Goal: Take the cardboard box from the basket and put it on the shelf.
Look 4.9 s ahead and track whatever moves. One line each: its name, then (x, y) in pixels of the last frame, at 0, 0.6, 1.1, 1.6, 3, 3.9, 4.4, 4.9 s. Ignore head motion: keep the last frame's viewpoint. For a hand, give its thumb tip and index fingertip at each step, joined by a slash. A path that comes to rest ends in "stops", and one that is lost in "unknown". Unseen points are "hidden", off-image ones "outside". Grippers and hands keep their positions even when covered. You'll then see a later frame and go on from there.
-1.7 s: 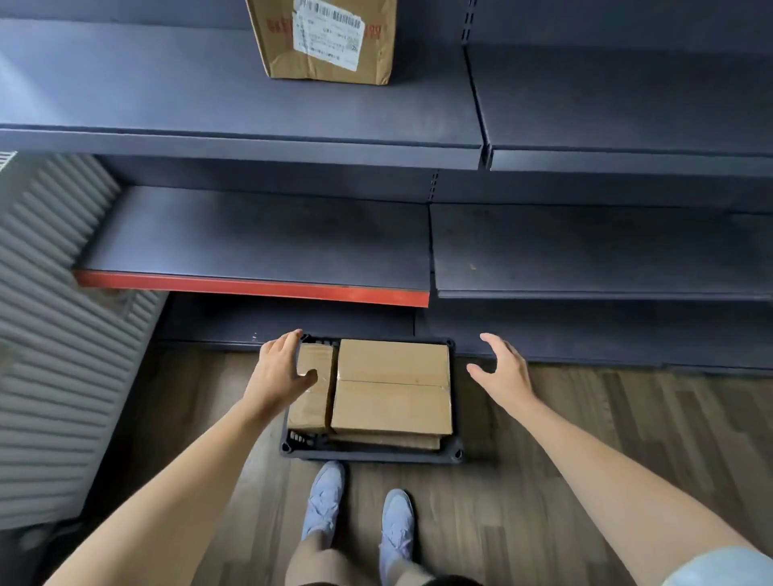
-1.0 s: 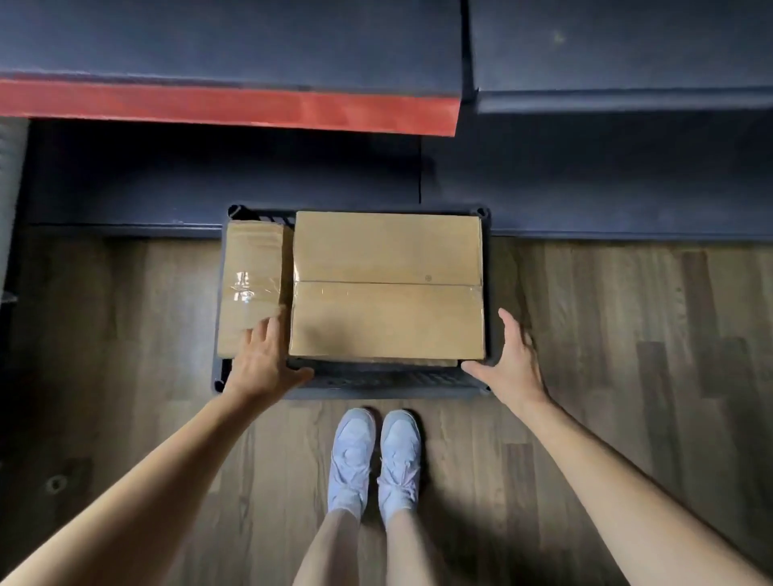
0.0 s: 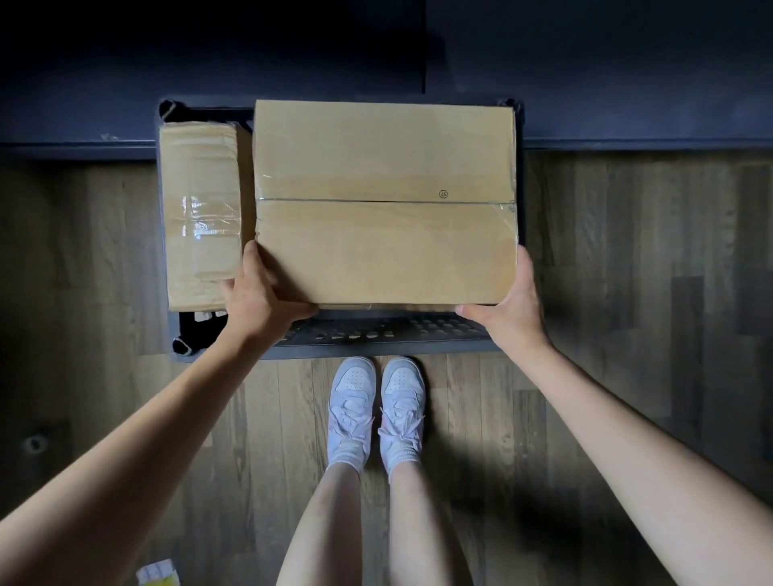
large PICO cardboard box: (385, 203) (403, 51) hidden hidden hidden hidden hidden hidden
left hand: (314, 309)/(264, 251) (191, 367)/(74, 197) unknown
right hand: (456, 311)/(509, 246) (533, 386)/(672, 237) unknown

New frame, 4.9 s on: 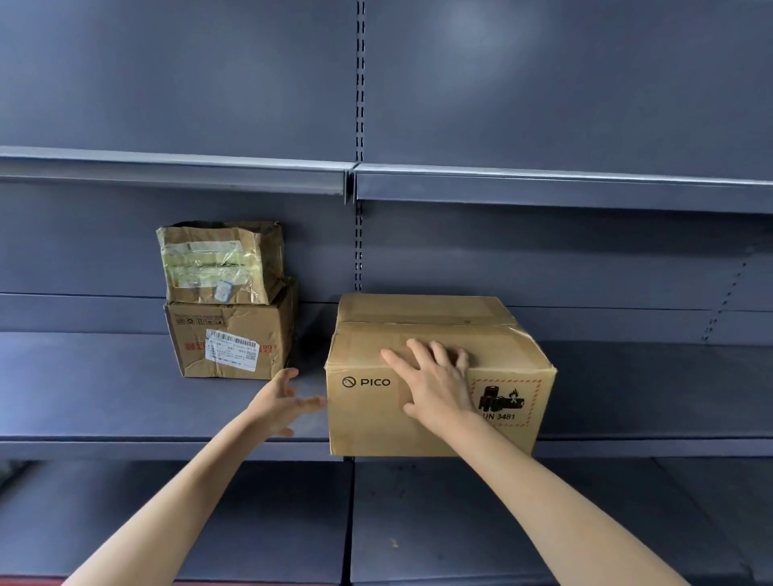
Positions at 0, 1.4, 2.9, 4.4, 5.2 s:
large PICO cardboard box: (432, 372) (468, 382) (445, 384) (434, 357) (413, 367)
left hand: (327, 400)/(298, 368) (374, 380)/(385, 322) (395, 405)/(390, 364) (379, 385)/(378, 337) outside/(213, 510)
right hand: (406, 395)/(382, 343) (518, 418)/(489, 362) (502, 420)/(495, 381) (477, 392)/(478, 356) outside/(407, 548)

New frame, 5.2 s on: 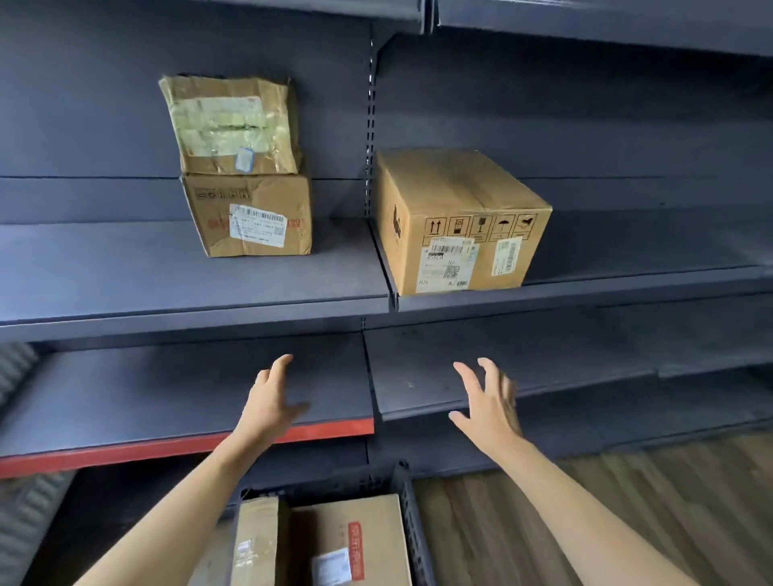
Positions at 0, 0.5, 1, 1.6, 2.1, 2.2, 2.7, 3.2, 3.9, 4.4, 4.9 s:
small cardboard box with yellow tape: (261, 544) (261, 544) (261, 544) (261, 544) (267, 543) (271, 543) (301, 495) (287, 449) (298, 406) (288, 365) (306, 351)
left hand: (306, 407)/(289, 357) (265, 524)/(244, 468) outside/(267, 568) outside/(244, 572) outside/(240, 563) (279, 581)/(243, 558) (288, 574)/(273, 501) (221, 540)/(255, 437) (229, 482)/(282, 401) (208, 438)/(277, 396) (222, 364)/(170, 301)
right hand: (452, 407)/(459, 362) (418, 498)/(421, 453) (397, 569)/(401, 523) outside/(383, 576) outside/(381, 572) outside/(379, 569) (370, 522)/(376, 477) (339, 465)/(352, 381) (343, 432)/(353, 367) (347, 408)/(354, 365) (373, 403)/(370, 363)

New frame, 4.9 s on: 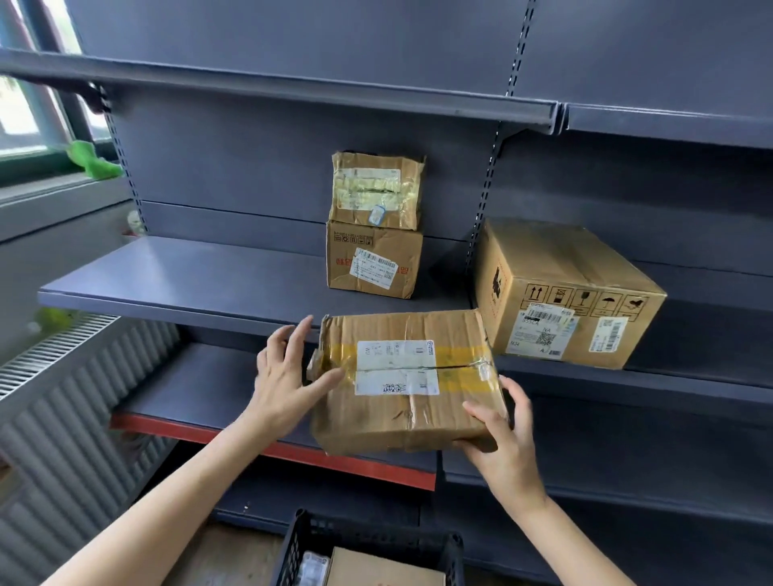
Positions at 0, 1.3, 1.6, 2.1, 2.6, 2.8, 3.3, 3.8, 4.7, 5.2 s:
small cardboard box with yellow tape: (405, 378) (379, 348) (381, 348) (396, 365) (354, 388) (351, 390) (364, 384) (356, 374) (211, 283) (243, 273)
left hand: (344, 370)/(314, 314) (364, 393)/(281, 371) (372, 399)/(287, 376) (324, 406)/(296, 381) (311, 452)/(302, 401) (312, 458)/(303, 399) (320, 448)/(319, 396) (317, 435)/(312, 389) (168, 307)/(181, 295) (204, 266)/(212, 273)
right hand: (453, 443)/(460, 401) (375, 419)/(441, 360) (386, 406)/(446, 357) (423, 423)/(474, 374) (396, 437)/(430, 380) (396, 436)/(429, 379) (406, 431)/(433, 376) (396, 421)/(415, 365) (235, 311)/(239, 274) (268, 278)/(283, 259)

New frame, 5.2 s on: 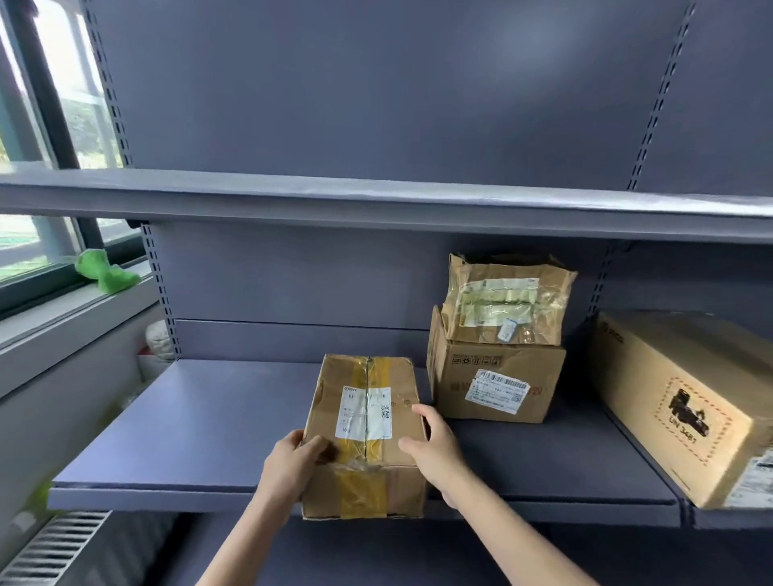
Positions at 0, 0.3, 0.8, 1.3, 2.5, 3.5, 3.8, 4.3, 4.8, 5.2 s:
small cardboard box with yellow tape: (365, 435) (367, 405) (368, 384) (360, 390) stops
left hand: (329, 444)/(329, 444) (345, 407)/(337, 407) (341, 384)/(335, 382) (335, 376)/(322, 381) outside outside outside outside outside outside
right hand: (403, 440)/(409, 403) (403, 411)/(409, 380) (397, 390)/(404, 363) (401, 382)/(416, 356) outside outside outside outside outside outside

